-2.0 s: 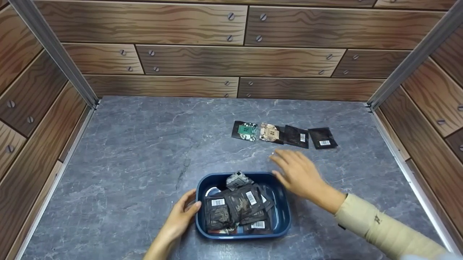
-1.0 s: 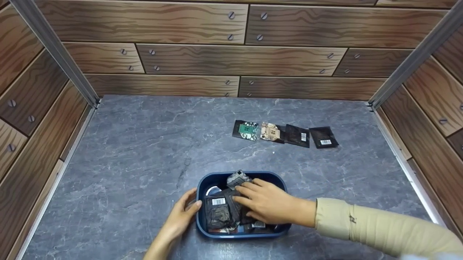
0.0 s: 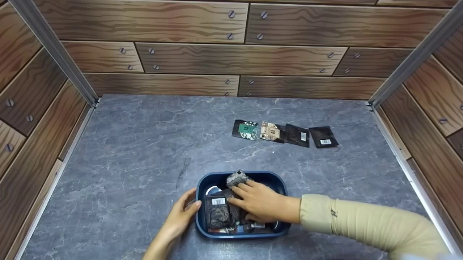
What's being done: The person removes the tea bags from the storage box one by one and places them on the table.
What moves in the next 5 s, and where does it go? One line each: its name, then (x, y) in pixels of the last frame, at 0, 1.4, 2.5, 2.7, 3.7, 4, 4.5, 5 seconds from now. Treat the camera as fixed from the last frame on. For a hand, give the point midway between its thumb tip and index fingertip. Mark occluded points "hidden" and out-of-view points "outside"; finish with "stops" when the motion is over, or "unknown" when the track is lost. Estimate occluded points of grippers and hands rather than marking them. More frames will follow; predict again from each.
black tea bag with barcode: (237, 202) (253, 198) (308, 158) (312, 154) (343, 139) (346, 139) (348, 136) (352, 140)
right hand: (243, 210) (259, 199) (306, 160) (311, 157) (342, 141) (347, 141) (349, 137) (353, 142)

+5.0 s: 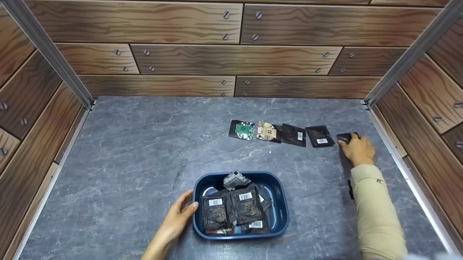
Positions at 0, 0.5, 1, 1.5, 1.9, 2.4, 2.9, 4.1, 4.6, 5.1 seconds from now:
right hand: (349, 141) (349, 140) (347, 136) (333, 134) (315, 139) (293, 152) (269, 177) (230, 213) (222, 219) (220, 219)

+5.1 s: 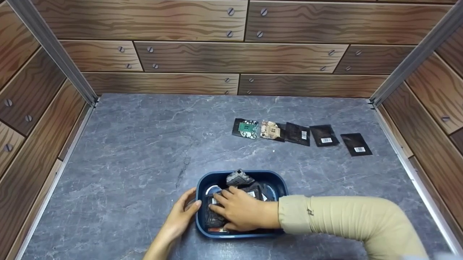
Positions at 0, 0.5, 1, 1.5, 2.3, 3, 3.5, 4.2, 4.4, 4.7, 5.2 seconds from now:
black tea bag with barcode: (216, 211) (215, 206) (214, 196) (218, 196) (229, 193) (239, 164) (249, 148) (245, 150) stops
right hand: (223, 217) (222, 214) (224, 207) (226, 206) (240, 198) (249, 171) (260, 154) (256, 154) (255, 156) (253, 159) (253, 159)

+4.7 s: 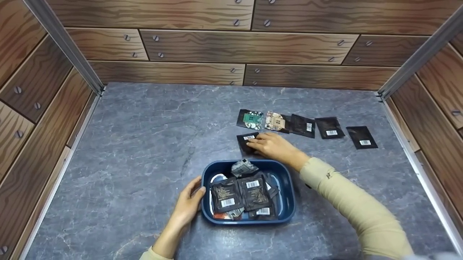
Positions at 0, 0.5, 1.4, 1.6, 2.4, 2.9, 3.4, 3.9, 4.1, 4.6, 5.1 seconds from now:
black tea bag with barcode: (226, 196) (226, 196) (226, 196) (226, 196) (226, 196) (222, 197) (221, 196) (219, 190) (219, 189) (227, 183) (241, 173)
right hand: (257, 150) (257, 150) (259, 143) (253, 149) (227, 186) (227, 198) (229, 201) (229, 196) (228, 193) (230, 190) (246, 179)

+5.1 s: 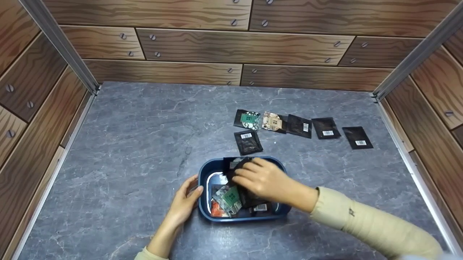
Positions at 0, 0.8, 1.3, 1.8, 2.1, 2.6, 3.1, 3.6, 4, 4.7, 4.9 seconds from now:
black tea bag with barcode: (238, 173) (274, 141) (278, 143) stops
right hand: (244, 180) (280, 147) (284, 145) (283, 151) (280, 156) (280, 158) (282, 156) (276, 161) (263, 176) (255, 194) (252, 196)

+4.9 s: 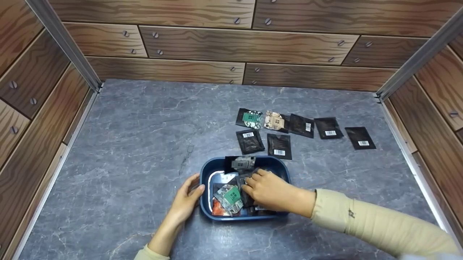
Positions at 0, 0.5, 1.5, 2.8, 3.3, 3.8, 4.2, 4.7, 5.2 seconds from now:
black tea bag with barcode: (247, 190) (247, 188) (251, 180) (275, 156) (293, 146) (303, 143) (304, 144) (302, 148) (302, 149)
right hand: (254, 195) (253, 196) (256, 187) (284, 162) (302, 151) (310, 147) (310, 148) (307, 152) (306, 156)

